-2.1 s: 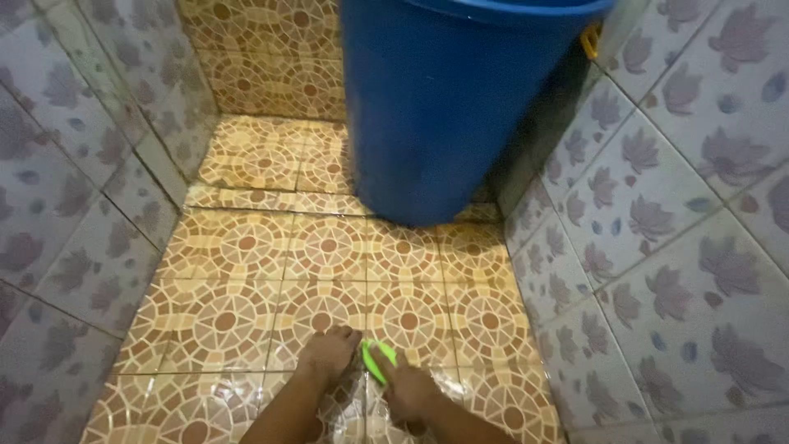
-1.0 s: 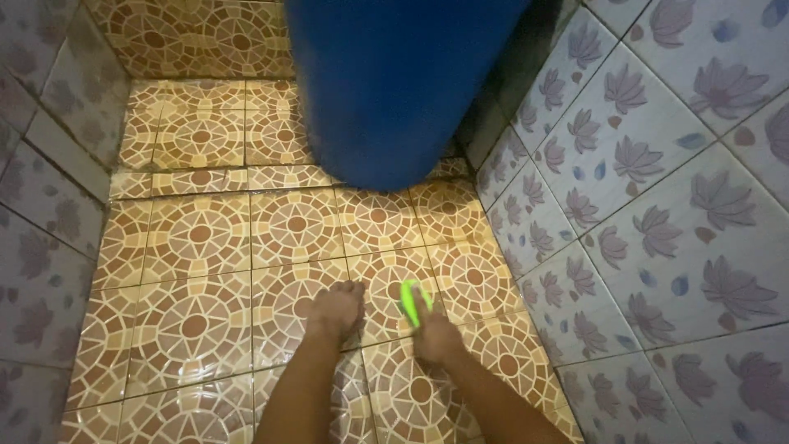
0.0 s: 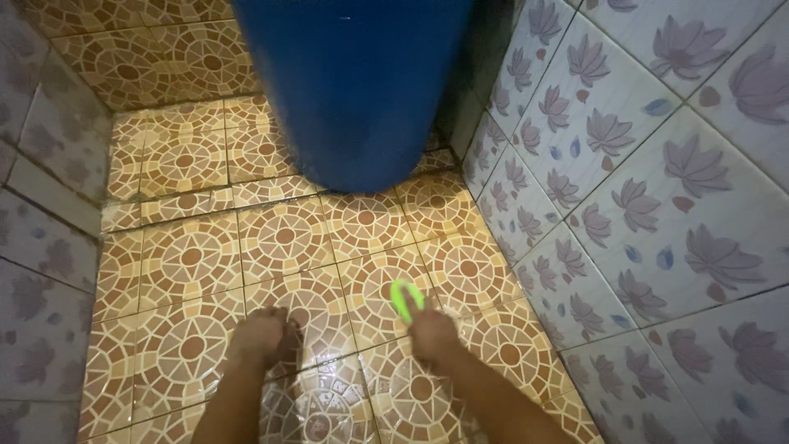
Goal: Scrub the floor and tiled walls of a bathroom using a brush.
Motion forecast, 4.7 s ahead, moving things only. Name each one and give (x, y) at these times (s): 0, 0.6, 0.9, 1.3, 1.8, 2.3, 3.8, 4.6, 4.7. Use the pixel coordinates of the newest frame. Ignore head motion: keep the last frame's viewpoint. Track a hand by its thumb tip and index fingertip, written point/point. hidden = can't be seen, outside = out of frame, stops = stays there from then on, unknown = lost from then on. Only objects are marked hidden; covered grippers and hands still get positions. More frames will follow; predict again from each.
lime green scrub brush: (408, 301) (401, 297) (410, 295) (463, 277) (342, 322) (477, 264) (466, 238) (375, 266) (398, 260)
left hand: (299, 330)/(287, 320) (312, 332)/(308, 327) (317, 325)/(311, 320) (283, 327)/(285, 320) (322, 324)/(318, 308) (325, 318)/(321, 293) (380, 274)/(374, 259) (359, 308)/(359, 275) (362, 306)/(359, 283)
right hand: (419, 332)/(405, 284) (403, 322)/(405, 279) (428, 326)/(408, 279) (456, 306)/(469, 259) (345, 354)/(329, 309) (465, 292)/(480, 250) (467, 265)/(473, 220) (388, 294)/(374, 249) (404, 291)/(403, 241)

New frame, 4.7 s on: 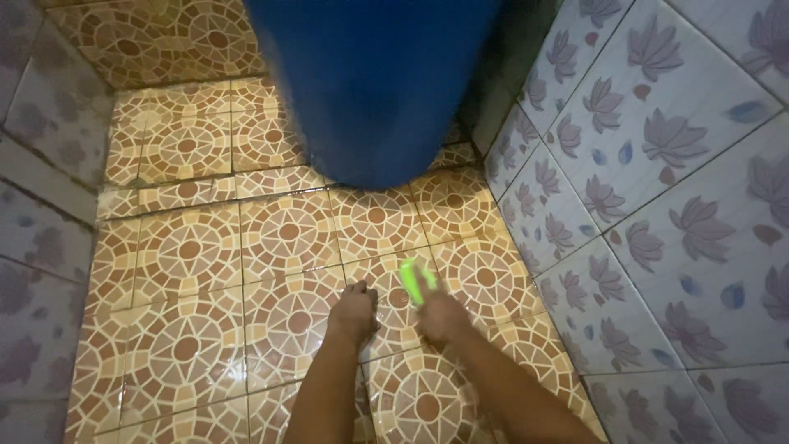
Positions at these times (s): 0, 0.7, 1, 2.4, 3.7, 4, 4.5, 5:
lime green scrub brush: (417, 281) (445, 278) (427, 278) (491, 266) (487, 270) (452, 273) (479, 266) (419, 277)
left hand: (375, 324)/(373, 298) (371, 335)/(373, 289) (370, 335)/(371, 291) (390, 341)/(371, 289) (395, 341)/(374, 288) (390, 345)/(373, 287) (398, 353)/(383, 288) (394, 353)/(381, 290)
right hand: (422, 317)/(422, 260) (444, 308)/(449, 261) (426, 305)/(426, 262) (486, 294)/(502, 254) (478, 291)/(492, 255) (443, 293)/(458, 258) (471, 288)/(486, 246) (420, 301)/(422, 277)

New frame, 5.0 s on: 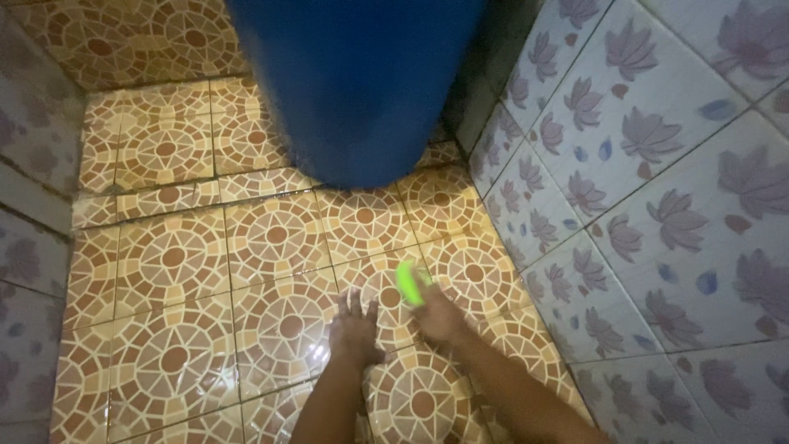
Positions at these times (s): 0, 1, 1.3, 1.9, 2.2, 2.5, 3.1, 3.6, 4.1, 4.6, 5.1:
lime green scrub brush: (412, 284) (475, 306) (496, 302) (500, 222) (501, 218) (499, 215) (485, 205) (540, 224) outside outside hidden
left hand: (388, 362)/(373, 297) (342, 344)/(355, 316) (407, 293)/(407, 270) (415, 298)/(400, 269) (409, 305)/(398, 267) (396, 292)/(389, 259) (447, 230)/(439, 196) (497, 218)/(490, 228) outside outside unknown
right hand: (413, 308)/(415, 283) (483, 333)/(475, 286) (502, 330)/(494, 283) (489, 248)/(502, 205) (492, 241)/(504, 200) (490, 239)/(502, 198) (485, 218)/(499, 169) (526, 244)/(522, 217) outside outside unknown

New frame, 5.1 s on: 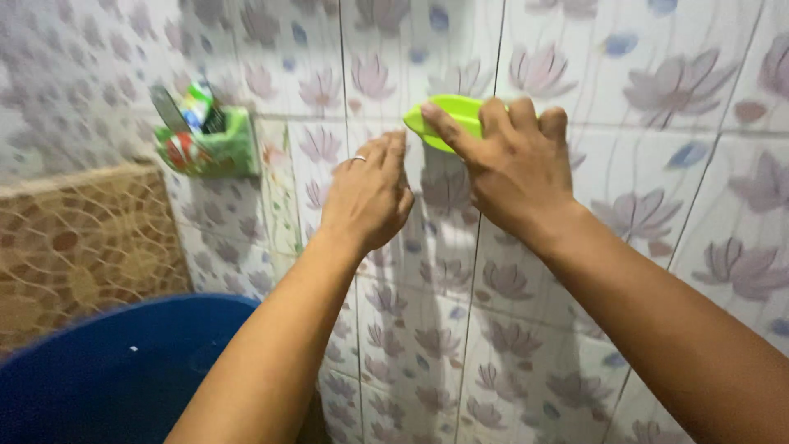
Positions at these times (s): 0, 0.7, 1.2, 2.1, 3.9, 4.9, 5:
lime green scrub brush: (452, 122) (441, 171) outside hidden hidden (495, 21) (470, 68)
left hand: (401, 181)/(397, 133) (390, 183)/(385, 175) (443, 132)/(431, 74) (442, 134)/(430, 79) (424, 250)/(417, 133) (413, 257)/(403, 148) (415, 255)/(402, 149)
right hand: (481, 152)/(428, 114) (470, 186)/(416, 159) (505, 43)/outside unknown

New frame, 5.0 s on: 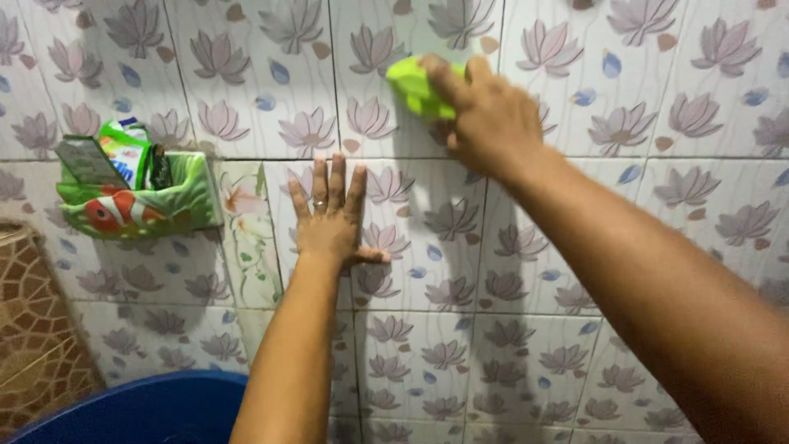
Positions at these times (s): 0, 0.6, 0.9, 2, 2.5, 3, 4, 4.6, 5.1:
lime green scrub brush: (427, 86) (443, 63) (417, 110) (397, 8) (384, 69) (358, 43) (434, 0) outside (430, 2)
left hand: (386, 263)/(358, 164) (387, 257)/(344, 158) (384, 253)/(338, 156) (346, 129)/(302, 141) (292, 105)/(274, 69) (256, 85)/(274, 62) (312, 147)/(308, 155) (353, 129)/(324, 144) (421, 89)/(405, 112)
right hand: (440, 122)/(425, 70) (457, 92)/(446, 57) (433, 138)/(422, 88) (423, 35)/(384, 13) (413, 77)/(382, 71) (385, 64)/(342, 35) (461, 26)/outside (470, 33)/outside outside

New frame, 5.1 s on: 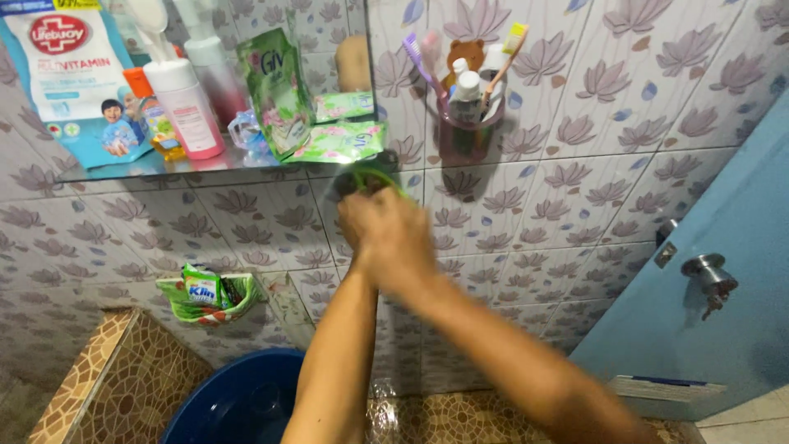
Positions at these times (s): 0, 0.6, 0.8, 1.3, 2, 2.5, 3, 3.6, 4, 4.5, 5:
lime green scrub brush: (376, 184) (379, 219) (378, 182) (413, 194) (408, 132) (407, 110) (408, 169) (418, 201) (411, 183) (421, 253) (419, 307)
left hand: (376, 202)/(368, 212) (368, 200)/(360, 206) (378, 187)/(374, 192) (372, 192)/(360, 190) (369, 192)/(349, 195) (360, 191)/(350, 191) (347, 189)/(348, 189) (355, 206)/(355, 199) (367, 248)/(357, 237) (373, 374)/(352, 366) outside
right hand: (364, 238)/(357, 207) (391, 238)/(390, 199) (389, 226)/(388, 179) (421, 217)/(417, 175) (403, 161)/(434, 114) (402, 142)/(431, 88) (410, 197)/(430, 156) (420, 220)/(407, 189) (415, 208)/(393, 170) (421, 270)/(393, 256) (432, 308)/(411, 294)

